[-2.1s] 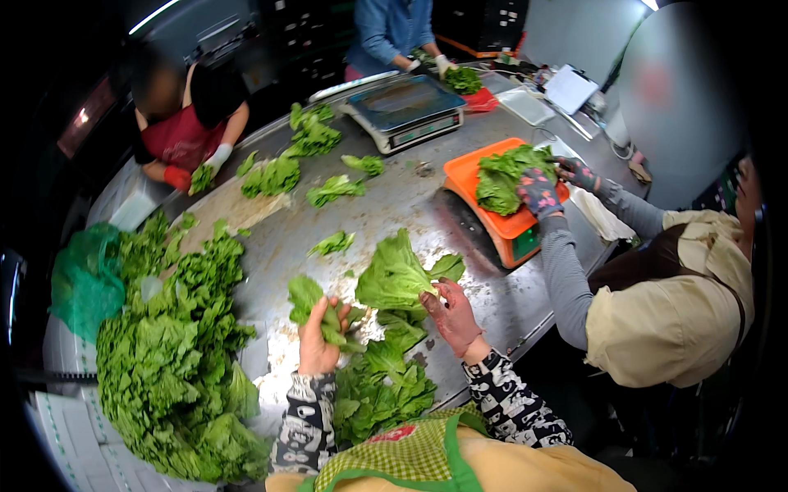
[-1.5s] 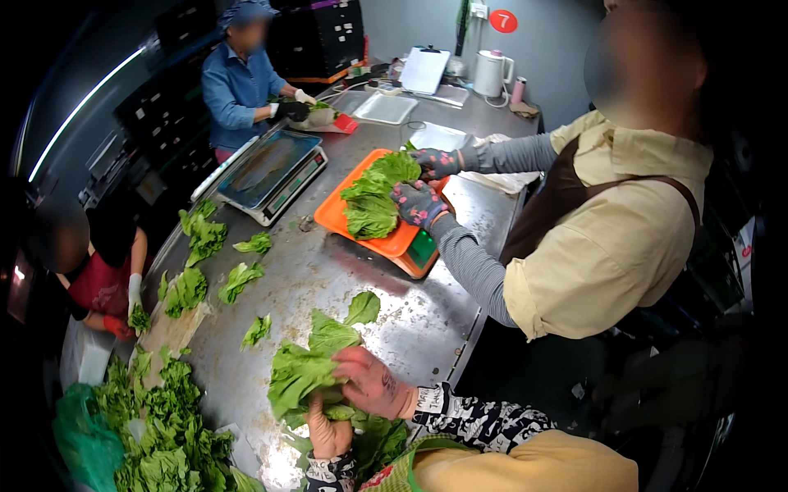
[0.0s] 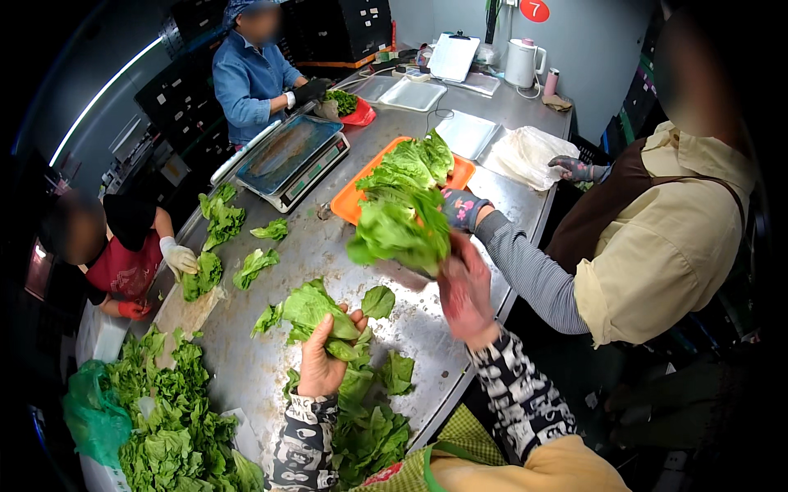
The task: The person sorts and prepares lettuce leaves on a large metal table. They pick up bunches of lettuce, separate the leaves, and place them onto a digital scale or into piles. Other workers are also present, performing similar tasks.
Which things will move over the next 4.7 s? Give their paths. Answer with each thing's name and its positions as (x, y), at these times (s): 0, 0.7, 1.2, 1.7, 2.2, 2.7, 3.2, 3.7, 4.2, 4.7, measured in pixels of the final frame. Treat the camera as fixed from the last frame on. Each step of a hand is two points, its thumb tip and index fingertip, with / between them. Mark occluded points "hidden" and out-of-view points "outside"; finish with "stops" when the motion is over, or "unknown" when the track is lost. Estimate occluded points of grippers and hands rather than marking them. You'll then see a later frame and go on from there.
large lettuce head: (400, 231) (379, 196) stops
small bunch of lettuce leaves: (323, 320) (333, 383) (349, 379) (330, 402) (293, 424) (298, 416) (301, 393) (311, 343) (277, 351) (309, 366)
broad lettuce leaf: hidden (343, 330) (343, 330) (350, 349) (338, 332) (341, 324) (368, 247) (370, 194) hidden hidden
green lettuce leaf: hidden hidden hidden hidden hidden hidden hidden (318, 365) (362, 156) (422, 155)
left hand: (325, 317)/(343, 310) (323, 380)/(347, 372) (351, 397)/(345, 377) (342, 397)/(350, 381) (303, 429)/(303, 414) (298, 424)/(306, 403) (303, 399)/(318, 382) (314, 347)/(332, 330) (285, 360)/(292, 352) (312, 377)/(318, 368)
right hand: (444, 259)/(442, 230) (381, 315)/(377, 285) (368, 391)/(363, 362) (378, 374)/(368, 356) (364, 406)/(348, 392) (363, 337)/(361, 323) (400, 276)/(391, 277) (369, 375)/(359, 345) (430, 184)/(432, 161) (455, 182)/(450, 161)

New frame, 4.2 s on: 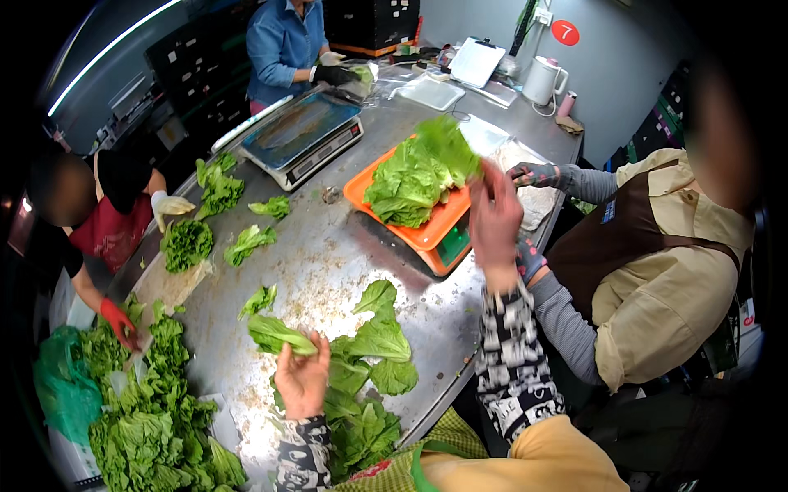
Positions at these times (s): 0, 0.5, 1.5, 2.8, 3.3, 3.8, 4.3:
small bunch of lettuce leaves: (281, 335) (312, 354) (304, 387) (359, 257) (345, 273) stops
green lettuce leaf: (448, 148) (473, 157) (439, 173) hidden hidden hidden hidden
wide lettuce leaf: (379, 337) (379, 337) (329, 370) (356, 258) (325, 290) hidden hidden
pile of loose lettuce scraps: (362, 430) (362, 430) (362, 430) (362, 430) (313, 425) outside outside
left hand: (286, 345)/(294, 337) (312, 365)/(319, 356) (330, 389)/(337, 372) (316, 476)/(265, 460) (358, 448)/(302, 425) (239, 489)/(230, 481) unknown
right hand: (472, 187)/(478, 165) (484, 189)/(484, 167) (364, 371)/(350, 363) (378, 277)/(407, 240) (330, 441)/(317, 422) (247, 454)/(228, 436) (246, 480)/(209, 477)

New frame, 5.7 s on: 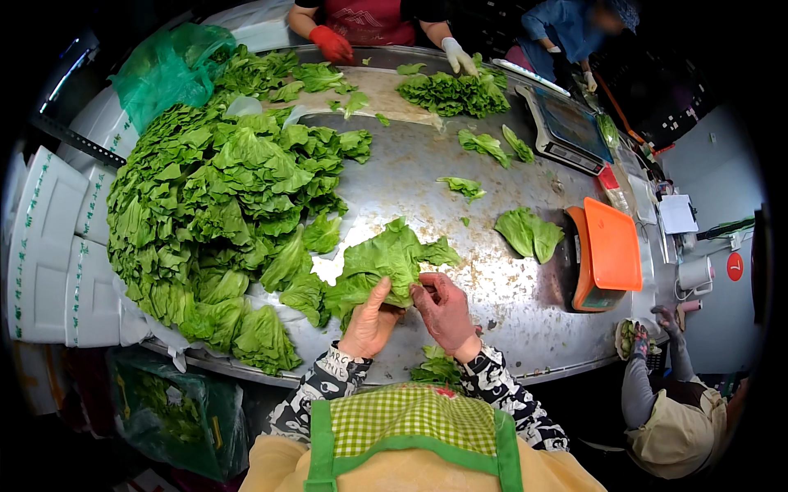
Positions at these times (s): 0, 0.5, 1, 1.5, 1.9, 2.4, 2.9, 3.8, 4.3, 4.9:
small bunch of lettuce leaves: (528, 232) (528, 232) (528, 232) (528, 232) (528, 232) (528, 232) (519, 231) (506, 233) (635, 240) (630, 258)
leafy lettuce bunch: (382, 261) (358, 261) (410, 244) (387, 291) (356, 333) (344, 312) (424, 259) (480, 253) (620, 238) hidden
ruffled lettuce head: (265, 338) (265, 338) (265, 338) (265, 338) (262, 327) (273, 308) (382, 264) (452, 249) (595, 221) (617, 242)
left hand: (384, 280)/(398, 271) (373, 273)/(379, 264) (389, 289)/(394, 282) (402, 303)/(387, 283) (263, 339)/(269, 307) (308, 324)/(293, 298) (404, 286)/(400, 261) (467, 263)/(467, 253) (607, 243)/(604, 232) (611, 243)/(595, 228)
right hand: (414, 289)/(418, 283) (428, 286)/(426, 285) (428, 277)/(420, 283) (433, 268)/(412, 276) (333, 303)/(340, 276) (360, 302)/(339, 291) (530, 239)/(549, 227) (499, 257)/(519, 233) (620, 249)/(641, 247) (625, 264)/(632, 256)

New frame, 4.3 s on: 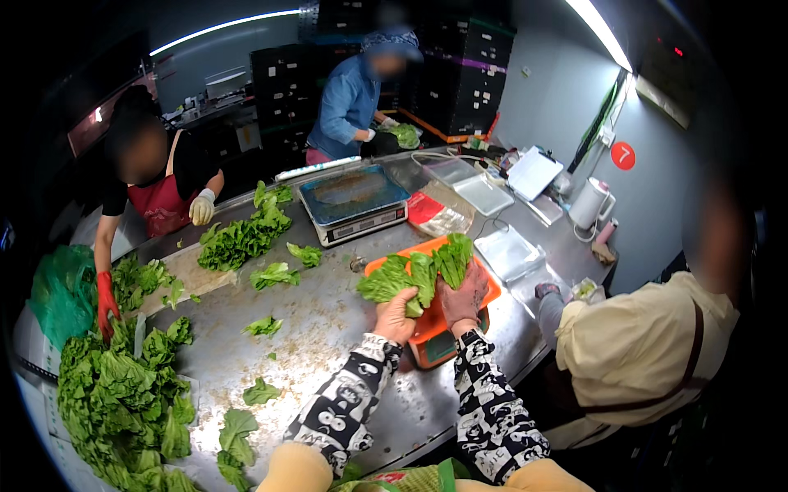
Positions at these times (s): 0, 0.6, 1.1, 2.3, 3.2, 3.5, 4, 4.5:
small bunch of lettuce leaves: (452, 260) (465, 276) (455, 274) stops
ruffled lettuce head: (388, 280) (435, 276) (400, 289) stops
pale green lettuce head: hidden (187, 491) (187, 491) outside (348, 350) (350, 363) (266, 416) (273, 397)
dark green lettuce head: hidden hidden hidden outside (302, 392) (303, 383) stops
left hand: (413, 291)/(408, 281) (429, 281)/(406, 280) (256, 397)/(230, 388) outside (291, 396)/(284, 381) (306, 404)/(283, 390) (285, 427)/(280, 417) (299, 408)/(298, 394)
right hand: (439, 281)/(464, 259) (459, 288)/(470, 270) (370, 357)/(373, 332) (207, 491)/(196, 486) (354, 372)/(353, 367) (357, 387)/(354, 382) (319, 403)/(331, 384) (309, 418)/(314, 402)

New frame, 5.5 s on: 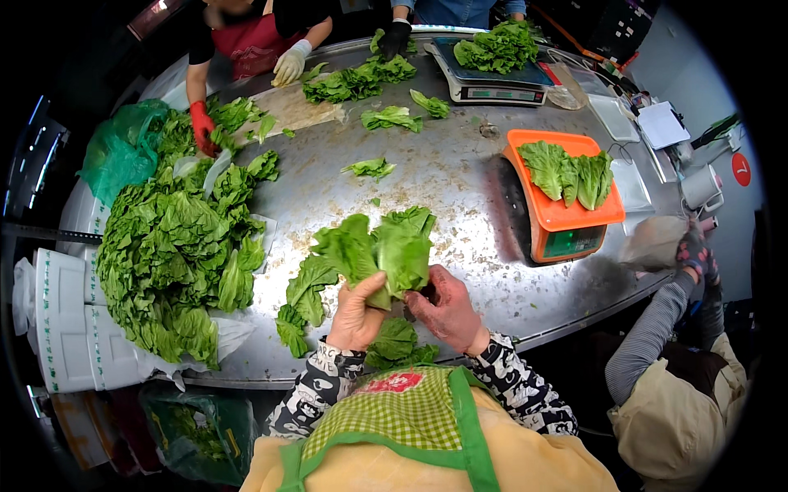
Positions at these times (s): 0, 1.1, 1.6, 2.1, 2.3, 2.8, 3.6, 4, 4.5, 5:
pale green lettuce head: (351, 252) (310, 243) (333, 242) (360, 232) (377, 242) (366, 239) (413, 244) (426, 234) (640, 177) (613, 180)
dark green lettuce head: (404, 250) (393, 254) (414, 228) (451, 231) stops
left hand: (379, 273)/(377, 259) (315, 265)/(314, 245) (353, 262)/(344, 243) (389, 253)/(372, 233) (403, 264)/(384, 242) (385, 262)/(372, 240) (399, 265)/(421, 262) (423, 264)/(427, 250) (407, 270)/(405, 266) (399, 264)/(395, 270)
right hand: (410, 292)/(411, 278) (409, 308)/(416, 278) (429, 257)/(432, 238) (458, 257)/(475, 231) (418, 287)/(422, 270) (416, 305)/(439, 253) (584, 185)/(594, 173) (466, 279)/(487, 214) (623, 186)/(640, 180) (489, 251)/(508, 220)

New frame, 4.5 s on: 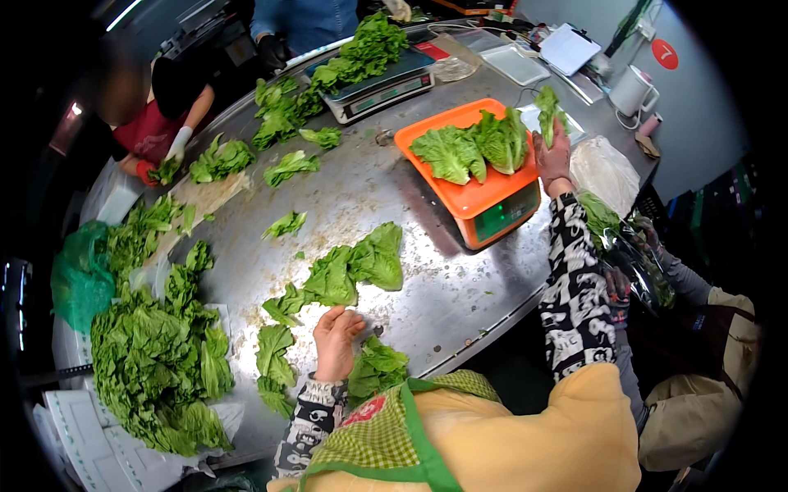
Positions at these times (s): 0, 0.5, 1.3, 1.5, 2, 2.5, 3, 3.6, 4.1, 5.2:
pale green lettuce head: (549, 114) (515, 135) stops
dark green lettuce head: (378, 256) (378, 256) (378, 256) (378, 256) (378, 256) (378, 256) (378, 256) (319, 281) (304, 309) (321, 297)
small lettuce head: (330, 277) (330, 277) (315, 312) (300, 335) (282, 331) (287, 342) (265, 340) (297, 314) (290, 322) (294, 315)
left hand: (346, 312)/(345, 307) (340, 308)/(338, 314) (342, 322)/(335, 303) (327, 336)/(315, 320) (297, 340)/(315, 323) (324, 342)/(300, 324) (296, 338)/(297, 326) (322, 315)/(330, 302) (325, 322)/(327, 308) (325, 309)/(328, 299)
right hand: (535, 132)/(551, 117) (414, 264)/(421, 226) (353, 318)/(362, 324) (361, 305)/(359, 323) (325, 344)/(319, 324) (331, 333)/(332, 333) (346, 311)/(356, 280) (346, 303)/(340, 313) (339, 316)/(337, 293) (346, 313)/(346, 303)

